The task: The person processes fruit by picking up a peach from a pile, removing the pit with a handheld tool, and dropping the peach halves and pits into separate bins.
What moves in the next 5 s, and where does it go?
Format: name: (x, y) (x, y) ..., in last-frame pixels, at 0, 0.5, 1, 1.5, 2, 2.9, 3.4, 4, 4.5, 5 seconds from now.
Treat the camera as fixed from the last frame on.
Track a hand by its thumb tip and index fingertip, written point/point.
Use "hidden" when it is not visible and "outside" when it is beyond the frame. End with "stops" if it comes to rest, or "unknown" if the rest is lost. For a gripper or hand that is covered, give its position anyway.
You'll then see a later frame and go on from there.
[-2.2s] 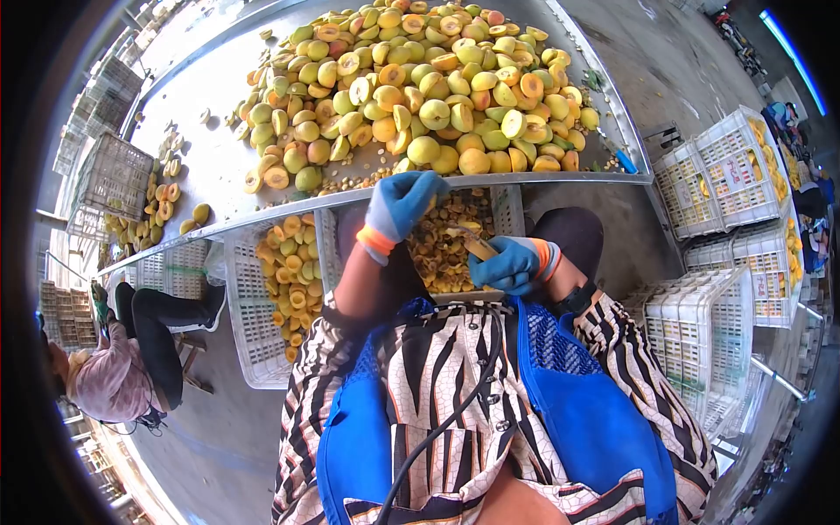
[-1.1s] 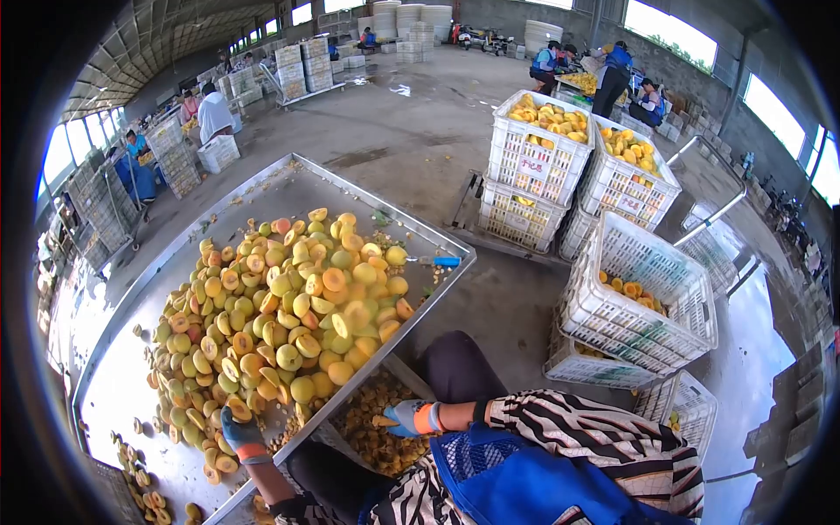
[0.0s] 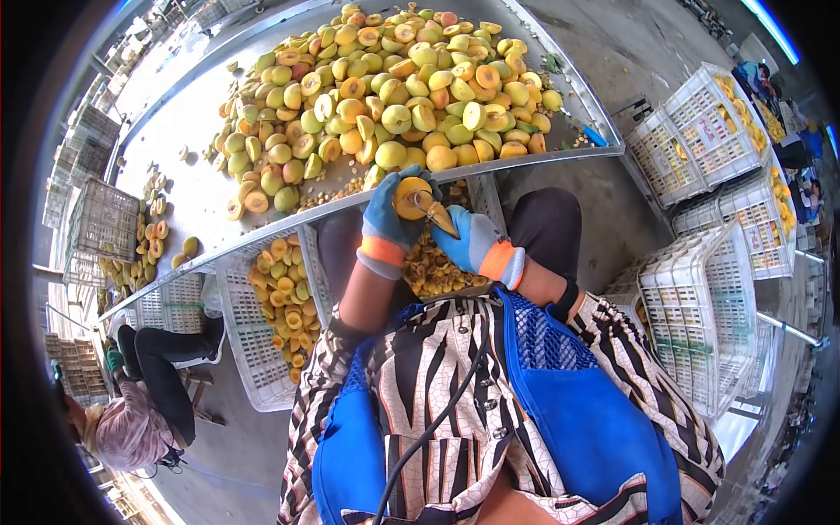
wooden-handled pitting tool: (438, 215) (439, 223) (443, 216) (440, 218) (441, 224) (438, 226) (431, 238) (426, 245) (431, 249) (444, 224)
yellow peach half: (412, 198) (420, 205) (427, 198) (426, 198) (429, 204) (430, 204) (418, 216) (416, 221) (422, 226) hidden
left hand: (393, 176)/(416, 168) (398, 185)/(424, 174) (442, 195)/(435, 169) (436, 192)/(439, 174) (412, 171)/(434, 180) (406, 171)/(431, 179) (397, 177)/(429, 198) (398, 180)/(427, 204) (418, 183)/(428, 212) (243, 246)/(258, 248)
right hand: (434, 231)/(449, 225) (429, 237)/(438, 230) (435, 232)/(440, 218) (431, 238)/(433, 230) (431, 241)/(432, 230) (432, 249)/(428, 250) (422, 257)/(423, 266) (417, 274)/(422, 277) (443, 243)/(462, 259) (441, 240)/(450, 245)

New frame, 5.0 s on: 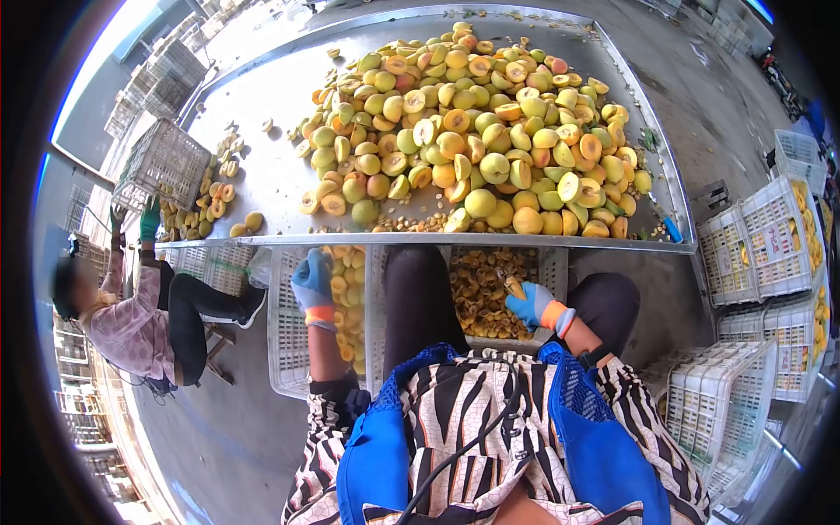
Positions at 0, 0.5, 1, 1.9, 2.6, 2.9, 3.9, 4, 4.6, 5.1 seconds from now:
wooden-handled pitting tool: (513, 285) (520, 289) (502, 268) (514, 289) (508, 291) (510, 297) (503, 305) (504, 305) (502, 313) (506, 312)
orange-yellow peach half: hidden hidden (412, 219) (499, 279) (499, 279) (499, 283) (497, 284) (500, 284) (495, 294) (501, 288)
left hand: (313, 251)/(327, 256) (335, 180)/(327, 174) (389, 196)/(415, 194) (500, 279)/(510, 252) (489, 255)/(505, 260) (496, 246)/(517, 268) (487, 254)/(505, 264) (490, 250)/(509, 263) (499, 261)/(512, 280) (494, 252)/(518, 274)
right hand: (507, 301)/(512, 305) (512, 298)/(517, 302) (491, 279)/(499, 276) (522, 303)/(529, 291) (508, 307)/(515, 295) (504, 316)/(508, 314) (489, 326)/(488, 331) (490, 318)/(491, 319) (488, 335)/(492, 343) (495, 337)/(497, 346)

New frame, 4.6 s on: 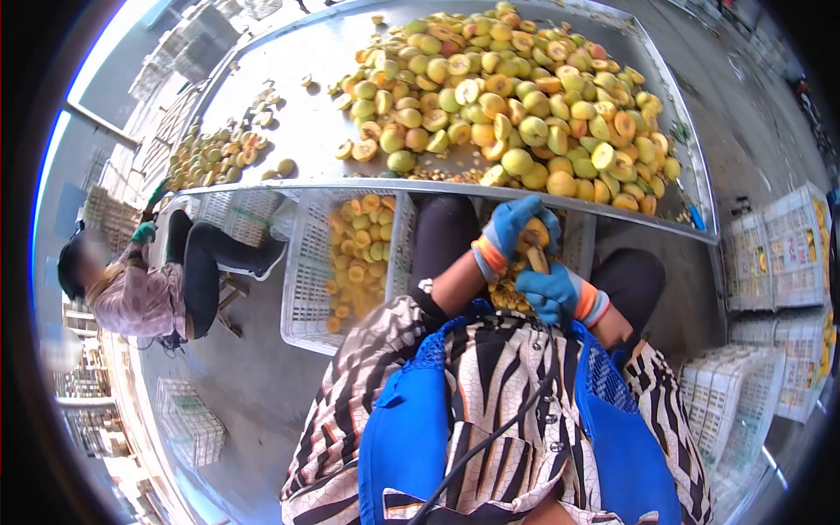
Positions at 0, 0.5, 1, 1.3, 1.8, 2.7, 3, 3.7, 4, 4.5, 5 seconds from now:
wooden-handled pitting tool: (537, 259) (542, 258) (539, 263) (541, 253) (542, 239) (551, 253) (557, 250) (557, 253) (567, 237) (534, 243) (534, 244)
orange-yellow peach half: (533, 236) (538, 234) (506, 214) hidden hidden hidden hidden hidden hidden hidden hidden
green-yellow peach half: (400, 161) (400, 161) (400, 161) (400, 161) (401, 156) (536, 229) (530, 255) (523, 262) (503, 205) (517, 225) (516, 229)
left hand: (539, 203)/(550, 226) (534, 197)/(555, 223) (492, 178)/(516, 190) (357, 170)/(370, 171) (420, 155)/(396, 152) (553, 234)/(550, 221) (555, 231)/(552, 233) (543, 233)/(541, 236) (490, 182)/(512, 179) (523, 210)/(528, 197) (502, 189)/(534, 204)
right hand: (521, 279)/(524, 289) (528, 281)/(529, 292) (529, 273)/(538, 261) (546, 271)/(554, 263) (542, 247)/(550, 238) (544, 261)/(554, 252) (554, 264)/(564, 252) (553, 257)/(566, 251) (558, 245)/(568, 247) (528, 256)/(540, 249) (529, 259)/(541, 249)

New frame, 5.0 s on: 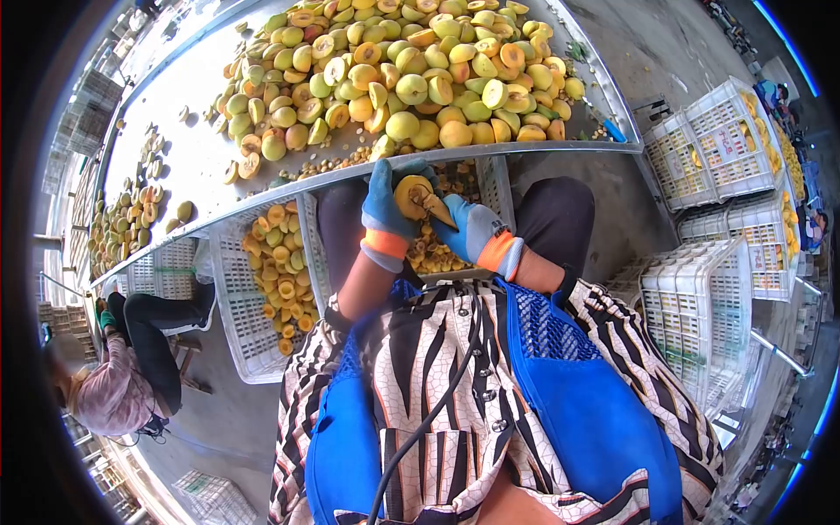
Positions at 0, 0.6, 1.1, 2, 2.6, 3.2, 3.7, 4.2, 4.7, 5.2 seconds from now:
wooden-handled pitting tool: (437, 207) (441, 224) (444, 230) (457, 211) (453, 188) (426, 182) (442, 201) (454, 207) (443, 216) (450, 220)
green-yellow peach half: (413, 197) (428, 202) (435, 205) (324, 190) hidden hidden hidden hidden hidden hidden
yellow peach half: hidden hidden hidden hidden hidden (371, 162) (423, 190) (444, 187) (431, 193) (442, 200)
left hand: (382, 162)/(423, 166) (401, 164)/(436, 184) (413, 162)/(448, 192) (300, 161)/(329, 170) (279, 131)/(257, 139) (350, 137)/(377, 137) (428, 194)/(419, 160) (427, 155)/(453, 168) (406, 154)/(442, 180) (421, 150)/(458, 187)
right hand: (436, 225)/(446, 210) (439, 239)/(445, 225) (436, 255)/(441, 260) (456, 227)/(468, 222) (451, 200)/(460, 191) (424, 194)/(435, 186) (446, 220)/(455, 202) (446, 226)/(451, 224) (433, 239)/(437, 248) (456, 237)/(462, 247)

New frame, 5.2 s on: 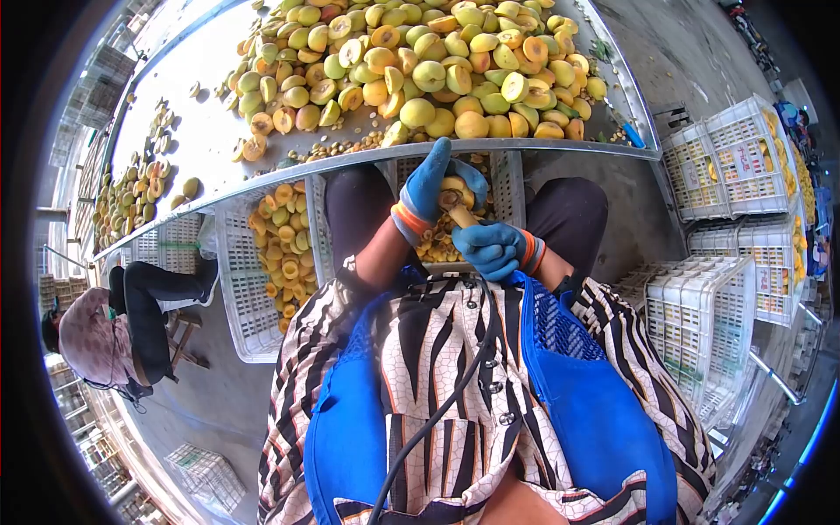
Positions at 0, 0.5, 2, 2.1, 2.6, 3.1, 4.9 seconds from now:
wooden-handled pitting tool: (461, 215) (474, 187) (455, 172) (473, 174) (450, 198) (453, 201) hidden
yellow peach half: hidden hidden (423, 167) (406, 171) (427, 181) (438, 183) (289, 180)
left hand: (436, 142)/(471, 182) (282, 150)/(284, 149) (413, 142)/(432, 139) (392, 139)/(421, 142) (411, 153)/(440, 146) (449, 183)/(461, 163) (268, 155)/(289, 156)
right hand: (465, 233)/(470, 244) (466, 202)/(476, 211) (448, 192)/(450, 175) (457, 193)/(458, 183) (442, 215)/(456, 203) (442, 215)/(447, 202) (466, 217)/(470, 212)

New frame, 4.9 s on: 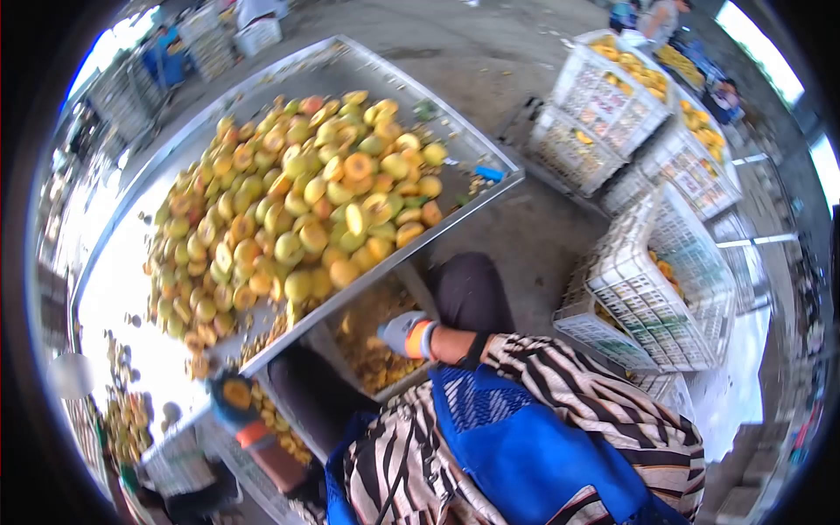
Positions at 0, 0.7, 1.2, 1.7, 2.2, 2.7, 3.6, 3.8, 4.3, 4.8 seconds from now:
wooden-handled pitting tool: hidden hidden hidden (372, 330) hidden hidden (391, 333) (385, 335) (386, 330) (380, 329)
peach half with dark pit: hidden hidden hidden (235, 360) (237, 424) (236, 440) (292, 353) (336, 339) (326, 337) (264, 401)
left hand: (211, 380)/(225, 374) (247, 301)/(237, 295) (248, 296)/(243, 294) (224, 357)/(230, 345) (222, 430)/(219, 415) (223, 444)/(218, 426) (278, 347)/(288, 322) (351, 332)/(343, 315) (342, 328)/(332, 318) (254, 398)/(252, 383)
right hand: (381, 351)/(384, 343) (377, 345)/(379, 336) (383, 345)/(384, 335) (373, 342)/(380, 334) (374, 345)/(382, 337) (380, 352)/(385, 340) (388, 344)/(399, 337) (387, 347)/(393, 340) (391, 333)/(391, 335) (375, 346)/(385, 349)

